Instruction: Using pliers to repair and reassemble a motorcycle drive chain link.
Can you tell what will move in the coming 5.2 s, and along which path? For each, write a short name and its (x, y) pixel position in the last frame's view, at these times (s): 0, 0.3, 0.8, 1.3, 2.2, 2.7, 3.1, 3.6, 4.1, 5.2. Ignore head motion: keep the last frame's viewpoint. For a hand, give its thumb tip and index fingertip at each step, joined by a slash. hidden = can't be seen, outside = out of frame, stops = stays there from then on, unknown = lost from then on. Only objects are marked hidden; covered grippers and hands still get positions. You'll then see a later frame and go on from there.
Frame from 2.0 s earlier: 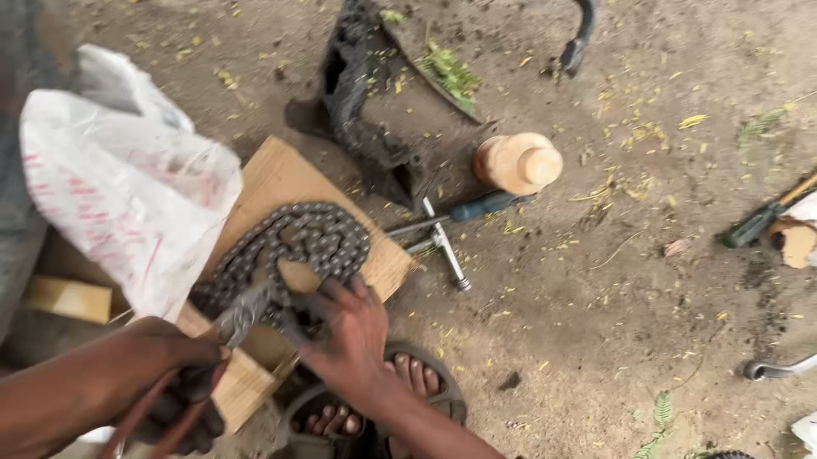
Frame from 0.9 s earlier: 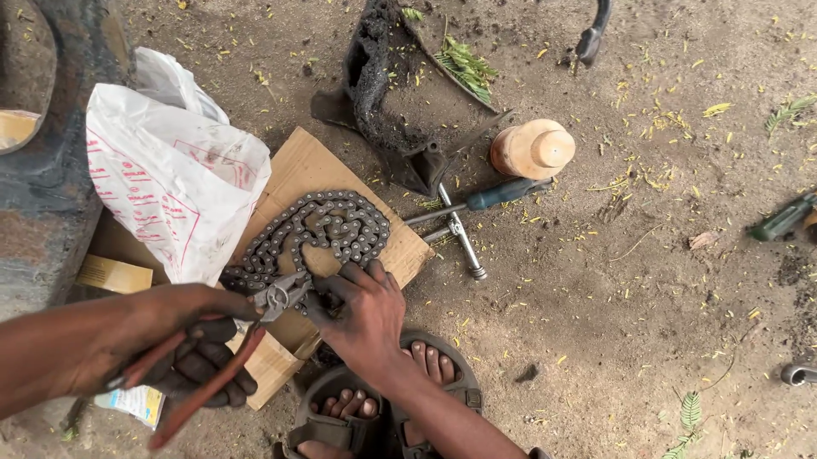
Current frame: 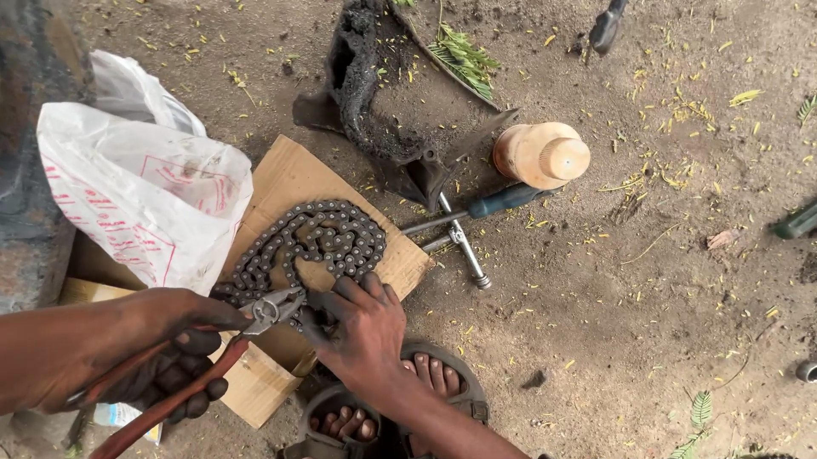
red-handled pliers: (244, 325) (240, 326) (217, 331) (205, 357) (202, 366) (191, 387) (192, 398) (237, 411) (232, 410) (256, 389)
motorcycle drive chain: (310, 246) (308, 243) (320, 258) (226, 310) (238, 332) (218, 353) (214, 363) (244, 323) (235, 316) (241, 361)
left hand: (231, 328)/(205, 370) (230, 322)/(208, 370) (217, 354)/(162, 394) (234, 409)/(218, 389) (232, 417)/(213, 380) (202, 416)/(197, 395) (213, 435)/(200, 408) (232, 431)/(224, 415) (229, 431)/(222, 412) (257, 404)/(234, 379)
right hand: (305, 322)/(316, 303) (306, 319)/(316, 303) (308, 339)/(323, 310) (268, 336)/(243, 305) (266, 378)/(263, 366) (258, 428)/(263, 416) (242, 446)/(238, 426) (280, 404)/(261, 388) (265, 319)/(223, 265) (237, 319)/(260, 317)

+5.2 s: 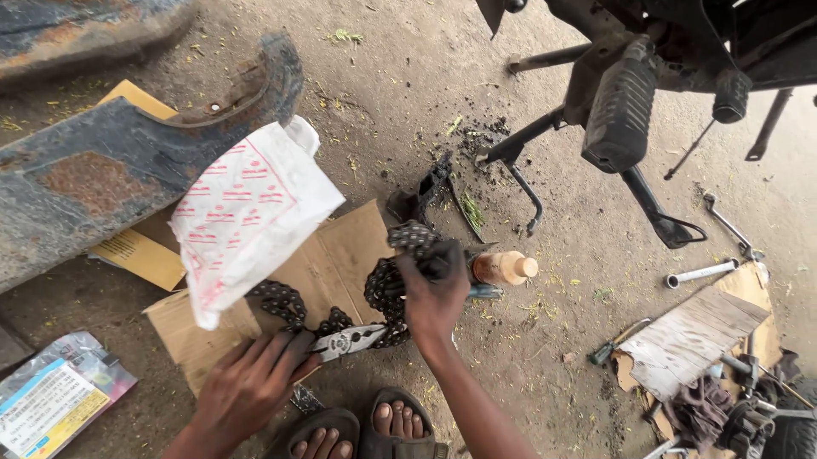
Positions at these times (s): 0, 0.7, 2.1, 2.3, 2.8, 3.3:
red-handled pliers: (317, 348) (325, 348) (372, 242) (351, 216) (364, 203) (425, 226)
motorcycle drive chain: (380, 288) (444, 293) (372, 288) (371, 280) (385, 264) (344, 304)
left hand: (310, 364)/(299, 337) (322, 355)/(311, 329) (359, 235)/(322, 201) (350, 221)/(309, 177) (343, 198)/(348, 157) (405, 236)/(400, 175)
right hand: (405, 255)/(425, 255) (548, 253)/(572, 255) (422, 265)/(442, 252) (429, 246)/(439, 242) (461, 238)/(483, 242) (392, 291)/(410, 285)

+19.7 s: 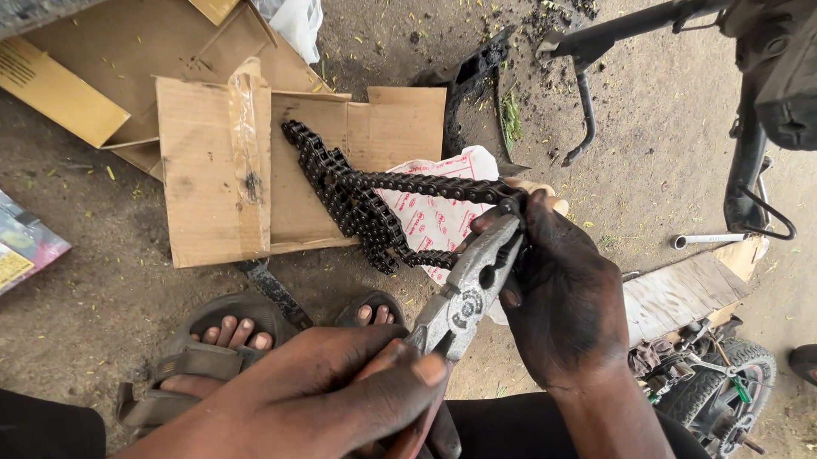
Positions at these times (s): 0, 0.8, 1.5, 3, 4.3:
red-handled pliers: (437, 339) (439, 349) (432, 353) (429, 369) (412, 379)
left hand: (419, 370)/(410, 426) (431, 370)/(408, 451) (410, 363)/(368, 446) (416, 392)/outside (440, 411)/(389, 372)
right hand: (549, 199)/(500, 200) (563, 230)/(508, 214) (558, 243)/(499, 240) (536, 260)/(482, 257) (538, 269)/(487, 271)

